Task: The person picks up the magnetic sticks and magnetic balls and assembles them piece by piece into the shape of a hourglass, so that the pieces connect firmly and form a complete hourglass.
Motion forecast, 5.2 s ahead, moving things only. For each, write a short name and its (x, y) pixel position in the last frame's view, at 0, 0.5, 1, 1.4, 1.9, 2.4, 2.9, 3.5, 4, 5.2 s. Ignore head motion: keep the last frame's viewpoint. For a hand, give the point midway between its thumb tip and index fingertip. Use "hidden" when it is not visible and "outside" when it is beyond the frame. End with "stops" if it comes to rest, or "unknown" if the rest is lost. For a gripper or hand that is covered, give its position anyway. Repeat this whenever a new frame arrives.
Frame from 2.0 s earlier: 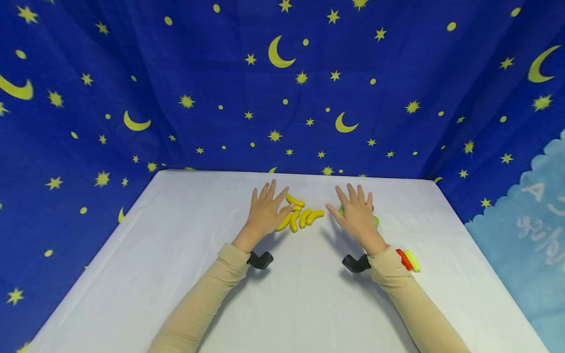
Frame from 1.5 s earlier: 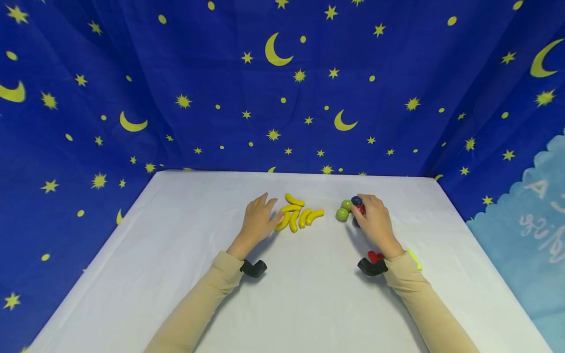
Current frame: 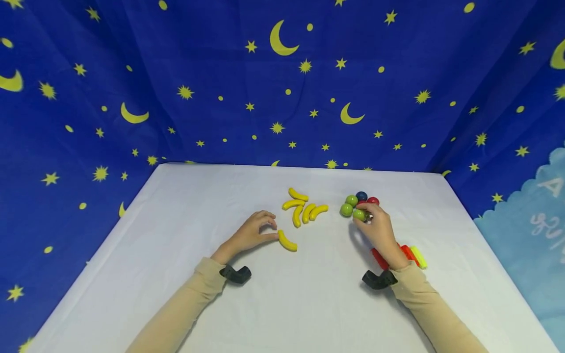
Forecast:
yellow curved magnetic stick: (286, 242) (292, 243) (295, 244) (290, 246) (286, 246) (284, 243) (283, 256) (285, 258) (289, 261) (289, 272)
green magnetic ball: (359, 215) (329, 230) (308, 233) (305, 233) (301, 237) (296, 235) (292, 234) (292, 235) (289, 237) (279, 253)
yellow curved magnetic stick: (318, 210) (318, 210) (318, 210) (318, 210) (318, 210) (316, 211) (320, 223) (310, 232) (305, 231) (289, 234)
left hand: (276, 235) (290, 238) (294, 241) (293, 241) (295, 237) (295, 236) (295, 234) (295, 235) (293, 237) (284, 238)
right hand: (353, 214) (325, 228) (306, 233) (301, 234) (309, 223) (317, 210) (319, 222) (309, 232) (316, 225) (346, 213)

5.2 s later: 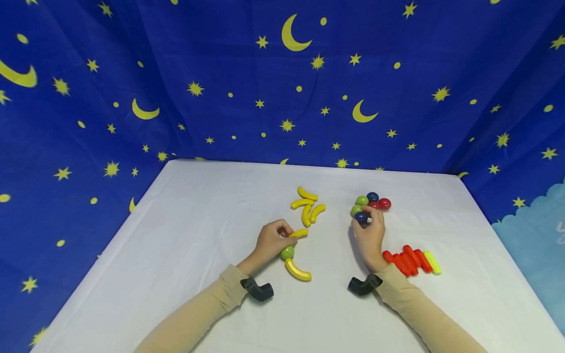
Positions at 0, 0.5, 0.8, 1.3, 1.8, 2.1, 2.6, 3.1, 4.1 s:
green magnetic ball: (287, 253) (287, 252) (285, 258) (286, 264) (286, 264) (285, 265) (285, 265) (285, 267) (284, 274)
yellow curved magnetic stick: (298, 234) (299, 234) (295, 236) (292, 240) (290, 239) (288, 239) (286, 239) (285, 244) (275, 265)
dark blue magnetic ball: (362, 218) (325, 227) (310, 233) (304, 236) (301, 234) (297, 232) (296, 232) (296, 234) (285, 236)
yellow curved magnetic stick: (316, 212) (316, 212) (316, 212) (316, 212) (315, 213) (316, 216) (322, 225) (314, 233) (301, 234)
right hand: (356, 214) (322, 225) (307, 231) (309, 227) (316, 213) (316, 214) (323, 226) (314, 233) (345, 212)

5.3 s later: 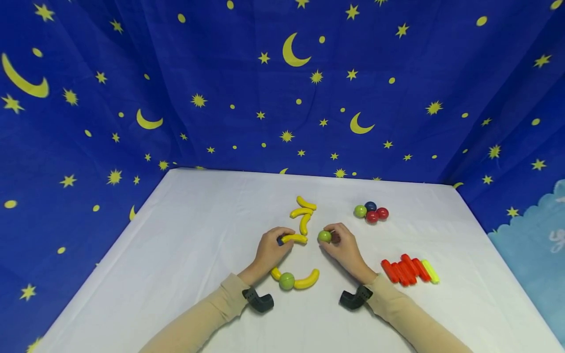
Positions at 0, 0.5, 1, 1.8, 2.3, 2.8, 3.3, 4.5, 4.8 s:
yellow curved magnetic stick: (307, 281) (308, 283) (304, 284) (307, 279) (323, 272) (333, 271) stops
green magnetic ball: (286, 281) (287, 283) (288, 281) (294, 281) (312, 276) (316, 282) (316, 282) (311, 278) (311, 278)
yellow curved magnetic stick: (275, 273) (276, 274) (276, 274) (280, 272) (295, 269) (299, 274) (300, 273) (297, 267) (297, 267)
dark blue magnetic ball: (281, 239) (281, 240) (280, 240) (283, 243) (290, 245) (297, 251) (296, 250) (297, 243) (297, 243)
yellow curved magnetic stick: (295, 237) (295, 238) (294, 237) (298, 240) (308, 238) (315, 244) stops
green magnetic ball: (324, 237) (312, 244) (311, 245) (314, 250) (325, 245) (331, 252) stops
lime straight magnetic stick: (430, 271) (430, 271) (430, 271) (430, 271) (430, 271) (430, 271) (429, 269) (423, 253) (382, 237)
left hand: (292, 238) (293, 238) (293, 238) (295, 240) (299, 242) stops
right hand: (320, 237) (309, 245) (306, 270) (305, 273) (318, 261) (359, 261) (420, 261) (418, 250) (378, 235)

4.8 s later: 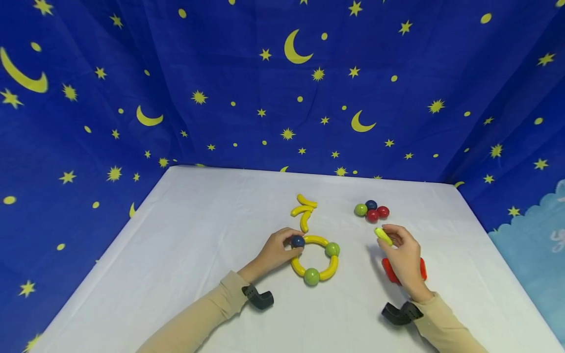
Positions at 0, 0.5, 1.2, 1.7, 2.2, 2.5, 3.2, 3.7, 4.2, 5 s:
yellow curved magnetic stick: (330, 271) (330, 271) (330, 271) (330, 271) (330, 271) (330, 271) (330, 271) hidden hidden (338, 243)
green magnetic ball: (311, 277) (311, 277) (311, 277) (311, 277) (311, 277) (311, 277) (311, 277) (311, 277) (316, 277) (353, 256)
yellow curved magnetic stick: (298, 267) (298, 267) (298, 267) (298, 267) (298, 267) (298, 267) (298, 267) (298, 267) (301, 266) (348, 275)
dark blue magnetic ball: (298, 242) (298, 242) (298, 242) (298, 242) (298, 242) (298, 242) (298, 242) (298, 242) (298, 241) (329, 276)
yellow curved magnetic stick: (316, 239) (316, 239) (316, 239) (316, 239) (316, 239) (316, 239) (316, 239) (316, 239) (317, 239) (316, 260)
green magnetic ball: (332, 249) (332, 249) (332, 249) (332, 249) (332, 249) (332, 249) (332, 249) (332, 249) (333, 248) (321, 242)
lime straight magnetic stick: (383, 236) (339, 237) (337, 238) (337, 239) (337, 239) (337, 239) (337, 239) (337, 239) (338, 236) (322, 231)
red straight magnetic stick: (422, 269) (422, 269) (422, 269) (423, 268) (424, 267) (424, 260) (347, 256) (316, 270) (324, 268) (358, 244)
right hand: (379, 234) (337, 235) (335, 240) (400, 249) (421, 265) (422, 257) (346, 253) (312, 271) (317, 270) (347, 243)

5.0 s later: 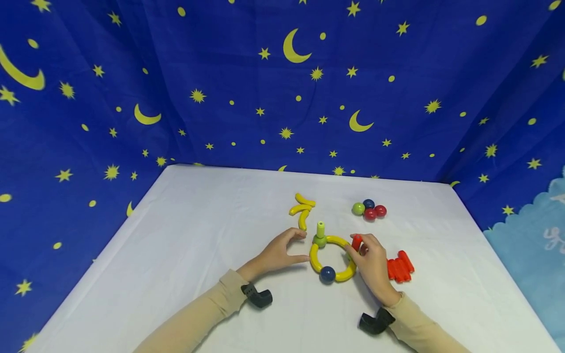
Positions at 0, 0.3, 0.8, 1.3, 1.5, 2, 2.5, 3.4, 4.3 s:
yellow curved magnetic stick: (336, 241) (329, 235) (314, 235) stops
green magnetic ball: (351, 254) (345, 243) (326, 235) stops
yellow curved magnetic stick: (346, 274) (345, 263) (337, 249) (340, 244) stops
dark blue magnetic ball: (328, 275) (330, 270) (335, 265) stops
green magnetic ball: (320, 241) (311, 240) (303, 250) stops
lime straight magnetic stick: (320, 229) (311, 230) (303, 241) stops
red straight magnetic stick: (356, 242) (348, 231) (328, 221) stops
red straight magnetic stick: (406, 262) (406, 262) (406, 262) (406, 262) (406, 262) (405, 258) (407, 248) (341, 256) (341, 258)
right hand: (346, 242) (339, 233) (321, 221) (339, 226) (367, 233) (405, 252) (402, 246) (337, 257) (365, 210)

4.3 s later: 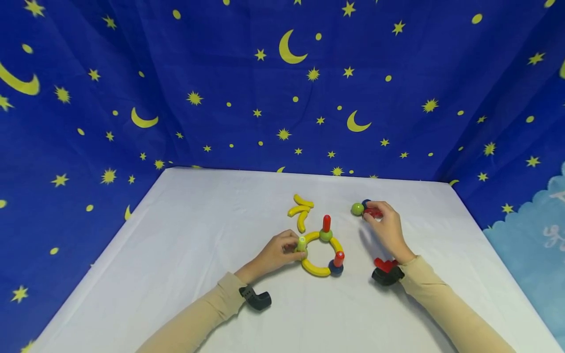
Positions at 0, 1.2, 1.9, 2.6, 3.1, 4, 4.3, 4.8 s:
yellow curved magnetic stick: (313, 235) (313, 235) (313, 235) (313, 235) (313, 235) (317, 271) (311, 268) (310, 270)
green magnetic ball: (326, 235) (326, 235) (326, 235) (326, 235) (326, 235) (304, 247) stops
yellow curved magnetic stick: (337, 245) (337, 245) (337, 245) (337, 245) (337, 245) (316, 237) stops
dark blue magnetic ball: (335, 268) (335, 268) (335, 268) (335, 268) (335, 268) hidden hidden (341, 245)
yellow curved magnetic stick: (315, 271) (315, 271) (315, 271) (315, 271) (319, 272) (342, 264) stops
green magnetic ball: (301, 252) (301, 252) (301, 252) hidden hidden (333, 272) stops
lime straight magnetic stick: (302, 243) (302, 243) (302, 243) (312, 246) (314, 248) (333, 255) stops
red straight magnetic stick: (327, 224) (327, 224) (327, 224) (327, 224) (327, 224) (303, 239) (302, 239) (309, 241)
red magnetic ball: (370, 213) (352, 233) (343, 247) (332, 239) (326, 238) (332, 236) (330, 237) (327, 238)
left hand: (303, 255) (304, 255) (301, 251) (308, 250) (310, 252) (313, 261) (299, 239) (307, 243)
right hand: (364, 210) (348, 233) (338, 252) (332, 256) (331, 255) (332, 237) stops

